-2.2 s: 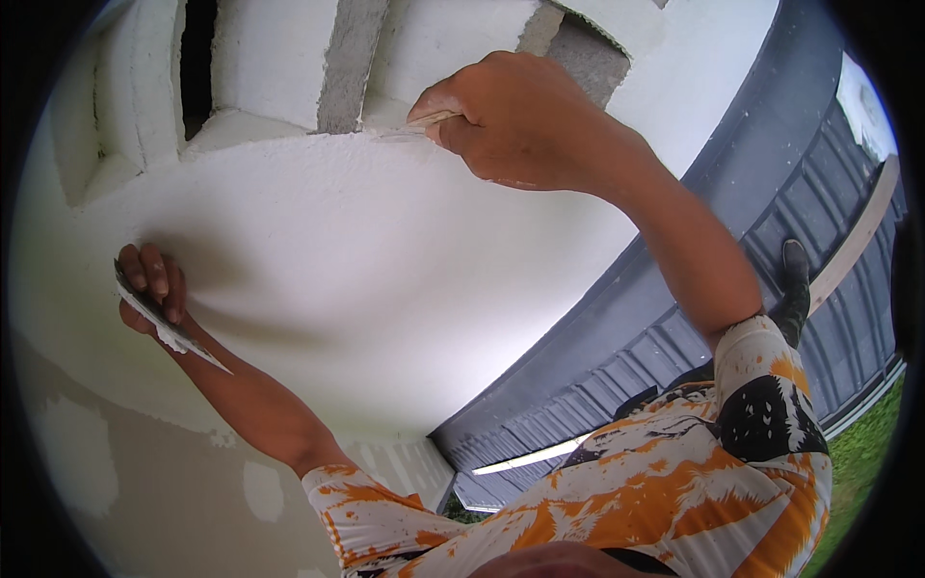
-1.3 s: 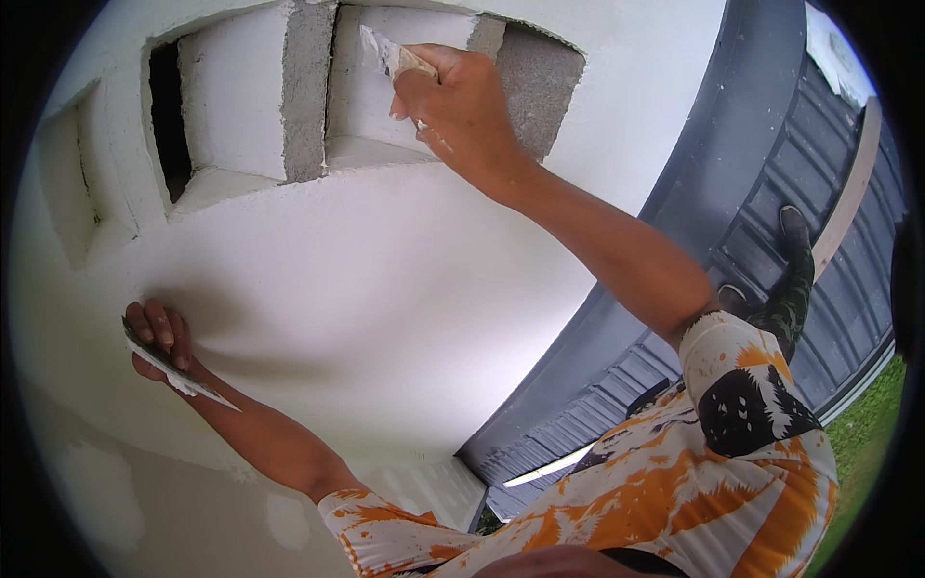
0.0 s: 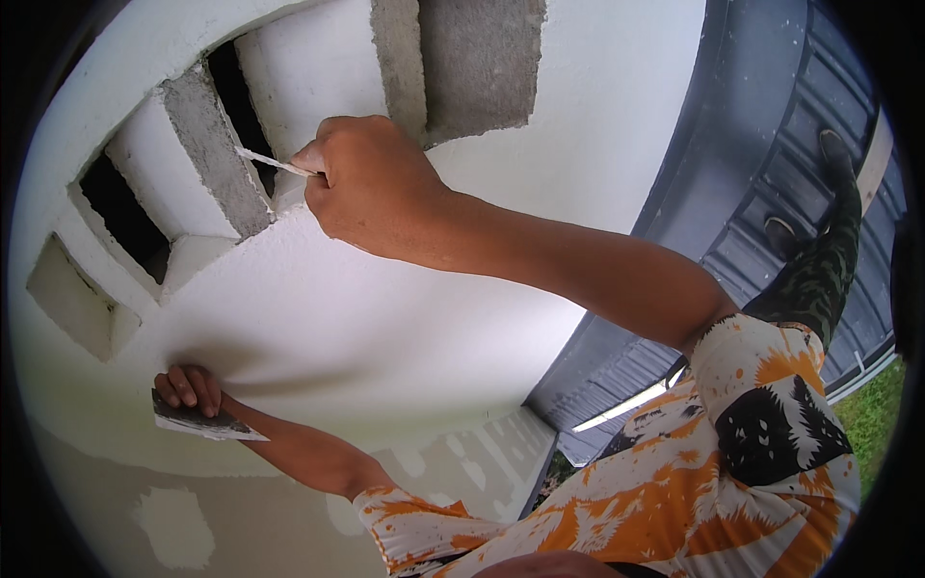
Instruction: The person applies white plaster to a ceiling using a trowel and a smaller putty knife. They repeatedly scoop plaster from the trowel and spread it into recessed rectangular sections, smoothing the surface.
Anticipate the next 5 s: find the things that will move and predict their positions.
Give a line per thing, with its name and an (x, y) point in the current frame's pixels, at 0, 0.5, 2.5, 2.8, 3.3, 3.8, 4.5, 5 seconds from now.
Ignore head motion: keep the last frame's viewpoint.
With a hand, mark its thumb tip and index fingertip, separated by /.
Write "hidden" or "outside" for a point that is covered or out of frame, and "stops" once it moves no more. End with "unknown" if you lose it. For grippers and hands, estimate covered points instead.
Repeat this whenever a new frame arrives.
small putty knife with wooden handle: (285, 166) (264, 105) (272, 136) (273, 157) (275, 128) (272, 99) (296, 55) (440, 139)
wide flat metal trowel with plaster: (205, 423) (207, 421) (211, 422) (210, 418) (206, 422) (212, 419) (248, 304) (248, 257)
left hand: (163, 409)/(177, 401) (166, 409)/(180, 401) (165, 409)/(182, 400) (168, 408)/(182, 398) (163, 408)/(179, 402) (172, 405)/(184, 396) (204, 298)/(200, 264) (204, 267)/(204, 238)
right hand: (313, 178)/(308, 169) (289, 135)/(309, 155) (294, 172)/(284, 136) (303, 179)/(284, 148) (297, 169)/(286, 150) (299, 146)/(289, 110) (330, 74)/(313, 57) (472, 170)/(448, 150)

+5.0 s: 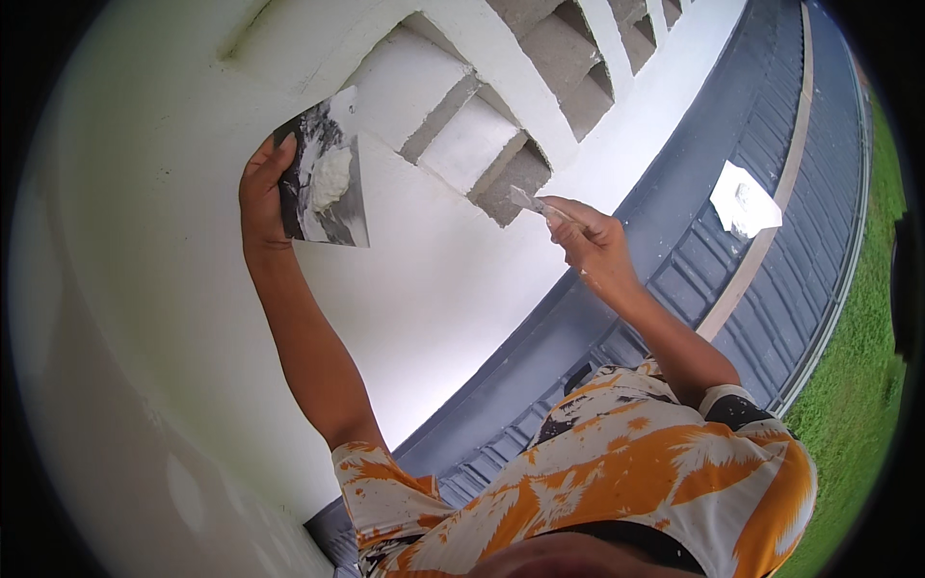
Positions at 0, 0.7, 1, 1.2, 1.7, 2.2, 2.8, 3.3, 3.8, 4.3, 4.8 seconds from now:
small putty knife with wooden handle: (541, 207) (500, 211) (497, 219) (500, 216) (525, 208) (517, 219) (515, 238) (524, 160) (467, 126) (445, 122) (447, 99)
wide flat metal trowel with plaster: (324, 173) (438, 217) (417, 216) (448, 215) (483, 225) (479, 230) (438, 245) (212, 258) (146, 328) (140, 329) (137, 328)
left hand: (285, 140)/(303, 124) (399, 184)/(408, 175) (375, 211)/(375, 194) (402, 221)/(406, 201) (440, 231)/(447, 210) (436, 241)/(442, 220) (392, 261)/(396, 251) (158, 240)/(169, 216) (125, 270)/(134, 268) (107, 280)/(126, 264) (104, 284)/(124, 263)
right hand: (548, 225)/(535, 214) (554, 226)/(514, 218) (543, 226)/(499, 208) (543, 224)/(503, 203) (548, 191)/(546, 206) (558, 224)/(522, 206) (583, 230)/(525, 225) (530, 171)/(521, 181) (465, 147)/(459, 158) (445, 137)/(442, 146) (438, 120)/(437, 127)

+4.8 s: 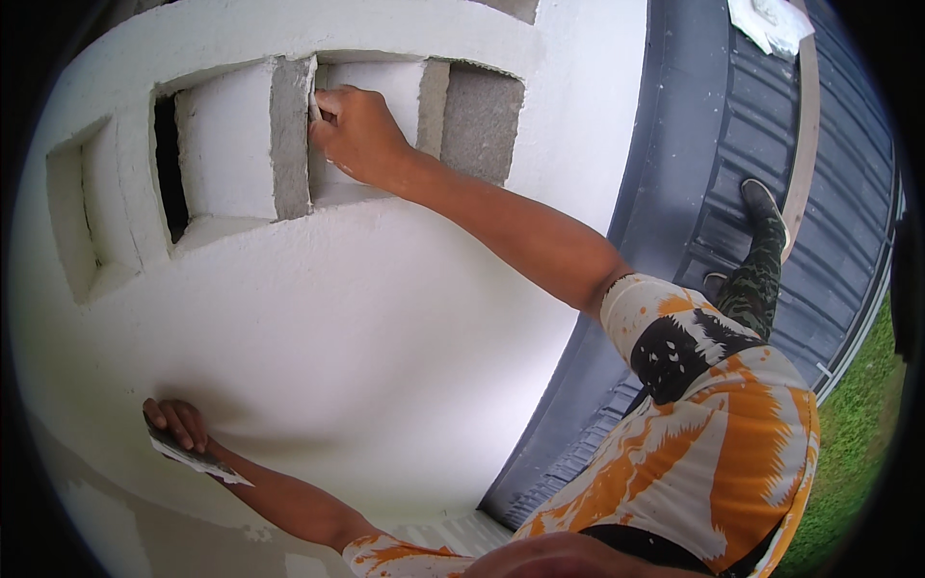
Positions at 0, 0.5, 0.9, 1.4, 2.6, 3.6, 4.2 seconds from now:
small putty knife with wooden handle: (314, 98) (327, 90) (335, 108) (335, 108) (306, 93) (330, 141) (337, 120)
left hand: (157, 442)/(161, 421) (160, 444)/(160, 420) (150, 435)/(162, 421) (146, 432)/(160, 429) (141, 430)/(159, 431) (148, 438)/(157, 439) (147, 437)/(154, 438)
right hand: (320, 125)/(327, 129) (332, 126)/(342, 135) (344, 145)/(358, 154) (347, 141)/(361, 149) (324, 132)/(314, 113) (359, 184)/(361, 189) (365, 162)/(349, 165)

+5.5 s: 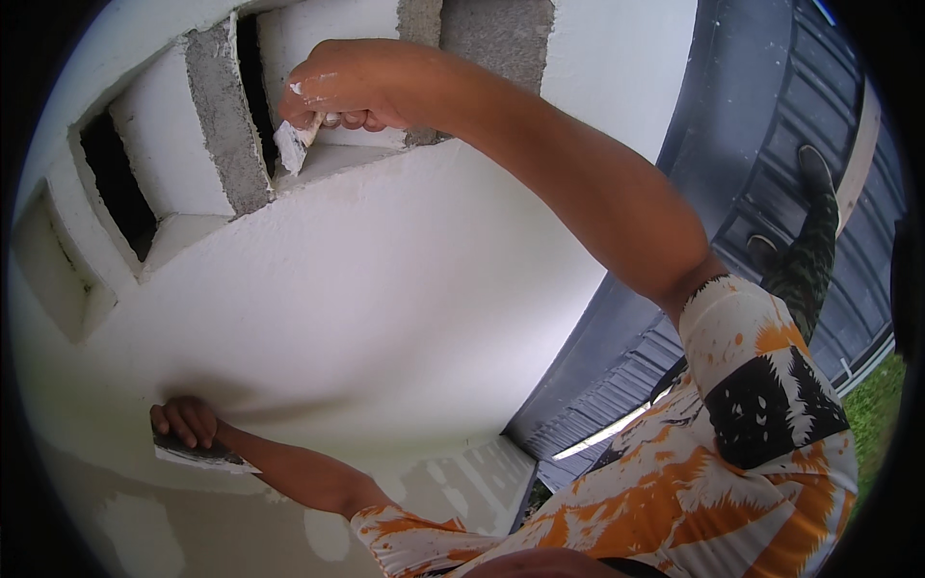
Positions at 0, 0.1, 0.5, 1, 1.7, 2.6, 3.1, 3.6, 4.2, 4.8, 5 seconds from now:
small putty knife with wooden handle: (298, 142) (290, 134) (371, 61) (352, 300) (256, 84) (268, 126) (295, 140) (294, 51) (276, 77) (285, 26) (315, 127)
wide flat metal trowel with plaster: (202, 455) (204, 454) (202, 450) (359, 303) (234, 423) (239, 421) (239, 424) (263, 404) (278, 379) (278, 360) (276, 352)
left hand: (158, 428)/(166, 428) (159, 428)/(167, 427) (162, 427)/(168, 420) (338, 298)/(355, 266) (198, 397)/(211, 392) (200, 398)/(212, 391) (202, 403)/(213, 392) (221, 388)/(237, 379) (233, 365)/(238, 340) (231, 353)/(239, 324) (232, 348)/(234, 316)
right hand: (305, 117)/(319, 121) (287, 111)/(305, 110) (381, 50)/(392, 63) (405, 317)/(351, 315) (267, 105)/(256, 115) (280, 147)/(265, 138) (318, 150)/(329, 168) (305, 89)/(299, 43) (296, 104)/(279, 62) (299, 60)/(288, 28) (337, 141)/(324, 114)

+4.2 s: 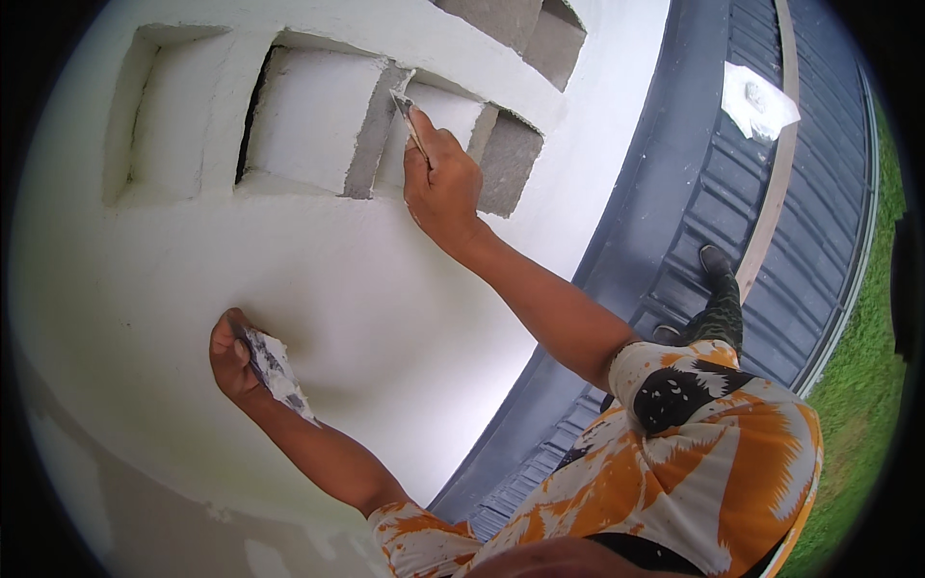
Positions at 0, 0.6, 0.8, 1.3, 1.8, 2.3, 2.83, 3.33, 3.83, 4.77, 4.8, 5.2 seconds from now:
small putty knife with wooden handle: (409, 117) (433, 89) (422, 164) (627, 212) (507, 279) (520, 289) (505, 305) (506, 244) (471, 281) (367, 153) (358, 167) (389, 159)
wide flat metal trowel with plaster: (276, 370) (279, 352) (276, 345) (482, 295) (430, 296) (422, 310) (434, 316) (443, 315) (413, 312) (214, 409) (216, 407) (218, 399)
left hand: (235, 341)/(240, 321) (236, 329)/(244, 307) (234, 325)/(240, 299) (443, 302)/(448, 277) (391, 304)/(377, 290) (386, 318)/(372, 306) (399, 326)/(389, 318) (409, 328)/(403, 311) (378, 328)/(364, 313) (176, 394)/(179, 370) (178, 392)/(181, 368) (180, 393)/(183, 359)
right hand: (414, 143)/(415, 109) (433, 117)/(429, 91) (440, 179)/(427, 159) (633, 214)/(632, 224) (567, 251)/(510, 278) (563, 252)/(522, 282) (545, 264)/(503, 289) (529, 231)/(506, 241) (530, 264)/(482, 278) (384, 186)/(366, 151) (385, 184)/(368, 149) (407, 172)/(396, 142)

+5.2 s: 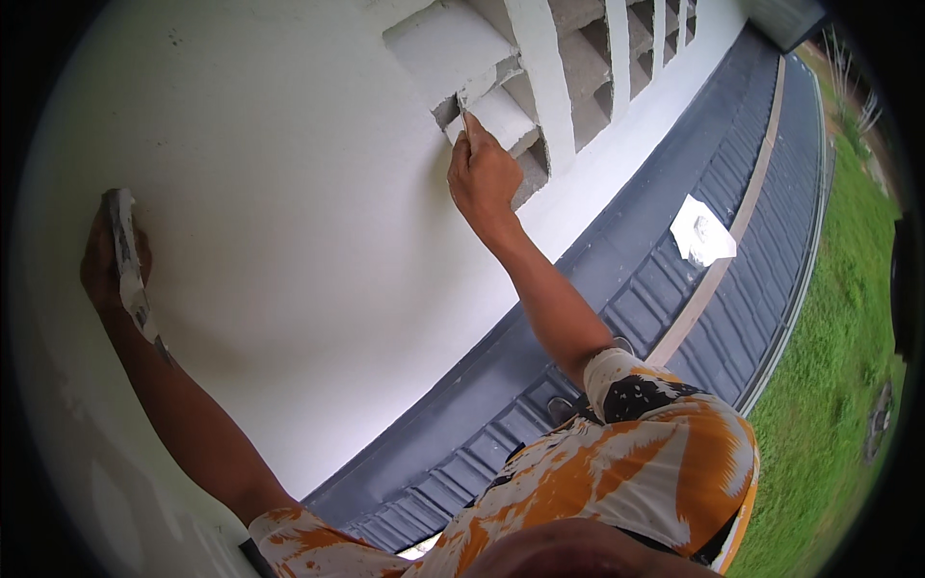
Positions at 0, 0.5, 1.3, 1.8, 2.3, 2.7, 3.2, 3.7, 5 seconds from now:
small putty knife with wooden handle: (464, 118) (502, 103) (481, 123) (484, 88) (473, 121) (504, 126) (489, 145) (475, 136) (410, 251)
wide flat metal trowel with plaster: (130, 269) (129, 264) (134, 254) (128, 263) (133, 257) (123, 270) (129, 258) (127, 259) (308, 223)
left hand: (97, 227)/(120, 197) (98, 223)/(119, 195) (103, 205)/(117, 187) (99, 223)/(116, 194) (108, 202)/(126, 184) (91, 223)/(121, 186) (99, 222)/(127, 179) (102, 220)/(122, 176) (271, 183)/(276, 165)
right hand: (473, 136)/(477, 110) (493, 129)/(498, 106) (478, 141)/(483, 113) (494, 113)/(487, 91) (481, 134)/(487, 107) (497, 135)/(500, 113) (489, 159)/(482, 159) (489, 143)/(500, 157) (471, 267)/(414, 246)

